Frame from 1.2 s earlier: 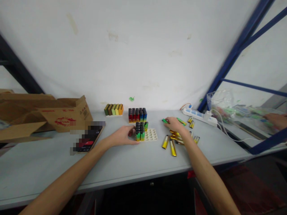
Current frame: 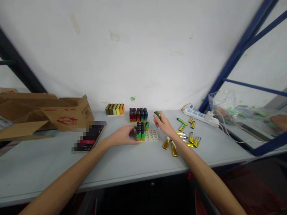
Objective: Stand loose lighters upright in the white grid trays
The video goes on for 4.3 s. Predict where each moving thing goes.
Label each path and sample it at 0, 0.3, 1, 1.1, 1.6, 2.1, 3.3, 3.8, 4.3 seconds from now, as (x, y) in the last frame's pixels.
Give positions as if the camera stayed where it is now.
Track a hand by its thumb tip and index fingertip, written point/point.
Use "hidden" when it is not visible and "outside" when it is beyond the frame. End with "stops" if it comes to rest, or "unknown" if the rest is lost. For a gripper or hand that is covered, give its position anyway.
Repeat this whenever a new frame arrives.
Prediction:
green-yellow lighter: (158, 116) (151, 124) (147, 128) (147, 128) (147, 128) (147, 128) (147, 128) hidden hidden
green-yellow lighter: (182, 121) (182, 121) (182, 121) (182, 121) (182, 121) (171, 112) (154, 122) (148, 129) (147, 128)
right hand: (153, 116)/(154, 119) (148, 122)/(150, 123) (146, 130)/(148, 124) (146, 130)/(148, 124) (180, 120)/(181, 119) (168, 112)/(167, 114) (152, 120)/(153, 120) (148, 130)/(149, 125) (148, 131)/(150, 126)

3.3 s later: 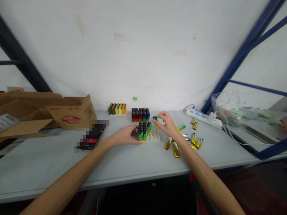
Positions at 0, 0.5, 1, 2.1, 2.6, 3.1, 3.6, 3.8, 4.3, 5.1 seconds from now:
green-yellow lighter: (156, 122) (149, 129) (149, 129) (149, 129) (149, 129) (149, 129) (149, 129) hidden hidden hidden
green-yellow lighter: (181, 128) (181, 128) (181, 128) (170, 113) (166, 118) (164, 118) (154, 127) (150, 131) stops
right hand: (154, 120)/(155, 120) (150, 130)/(151, 125) (150, 131)/(151, 126) (166, 115)/(166, 115) (158, 116)/(166, 124) (157, 117)/(162, 121) (153, 125)/(153, 124) (152, 129)/(152, 126) (151, 131)/(153, 128) (168, 116)/(170, 119)

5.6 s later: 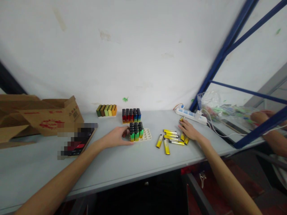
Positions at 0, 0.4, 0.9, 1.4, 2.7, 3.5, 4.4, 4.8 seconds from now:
yellow-silver lighter: (159, 141) (159, 141) (159, 141) (155, 141) (153, 120) (143, 135) (142, 134) (140, 135)
yellow-silver lighter: (177, 142) (177, 142) (170, 142) hidden hidden hidden hidden (170, 142)
yellow-silver lighter: (171, 137) (171, 137) (166, 133) hidden hidden hidden hidden hidden
yellow-silver lighter: (182, 120) (175, 123) (172, 121) (167, 122) stops
yellow-silver lighter: (183, 125) (181, 125) (177, 126) (173, 126) stops
yellow-silver lighter: (187, 140) (184, 141) (183, 139) (182, 137) stops
right hand: (179, 125)/(178, 123) (176, 130)/(174, 124) (166, 132)/(166, 125) (156, 136)/(158, 133) (149, 116)/(154, 124) (145, 129)/(145, 128) (144, 135)/(147, 131) (147, 134)/(151, 131)

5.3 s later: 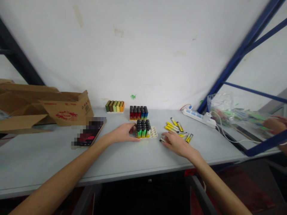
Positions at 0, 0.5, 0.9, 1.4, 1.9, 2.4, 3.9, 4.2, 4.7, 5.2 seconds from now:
yellow-silver lighter: (165, 140) (164, 114) (164, 118) (160, 118) (151, 125) stops
yellow-silver lighter: (173, 127) (173, 127) (173, 127) (173, 127) (173, 127) (173, 127) (170, 124) (173, 116) (161, 108) (160, 115)
right hand: (164, 141)/(162, 138) (159, 110)/(162, 118) (160, 116)/(163, 123) (158, 116)/(156, 117) (151, 122)/(150, 121) (150, 124)/(149, 122) (165, 128)/(165, 126) (170, 112)/(172, 116) (162, 109)/(162, 106) (157, 112)/(155, 115)

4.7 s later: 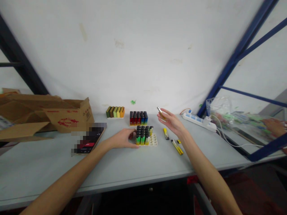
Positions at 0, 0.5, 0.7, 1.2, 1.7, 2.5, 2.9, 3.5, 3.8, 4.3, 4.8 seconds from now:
yellow-silver lighter: (161, 113) (160, 120) (159, 122) (162, 122) (161, 124) (156, 127) (152, 132) stops
yellow-silver lighter: (166, 133) (166, 133) hidden hidden hidden hidden hidden hidden hidden (167, 133) (162, 121)
right hand: (162, 114)/(162, 112) (157, 117)/(155, 120) (158, 117)/(154, 120) (156, 119)/(162, 127) (158, 121)/(162, 128) (155, 123)/(155, 125) (151, 131)/(154, 128) (153, 132)/(156, 130) (151, 135)/(154, 132) (166, 133)/(167, 131) (161, 123)/(163, 127)

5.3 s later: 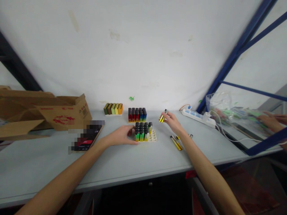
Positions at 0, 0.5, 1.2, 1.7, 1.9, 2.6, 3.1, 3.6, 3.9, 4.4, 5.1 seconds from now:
yellow-silver lighter: (176, 143) (176, 143) (176, 143) (176, 143) (176, 143) (176, 143) (176, 143) (165, 125) (162, 116) (164, 120) (153, 131)
yellow-silver lighter: (163, 116) (164, 118) (160, 118) (152, 129) (151, 130) (150, 129) (150, 130) (150, 130) (150, 130) (150, 130) hidden
right hand: (161, 113)/(160, 116) (158, 116)/(164, 123) (158, 119)/(157, 119) (153, 129)/(153, 126) (152, 129)/(153, 125) (151, 132)/(152, 125) (172, 138)/(175, 137) (161, 122)/(162, 123) (157, 113)/(159, 118) (160, 117)/(165, 124) (153, 129)/(154, 126)

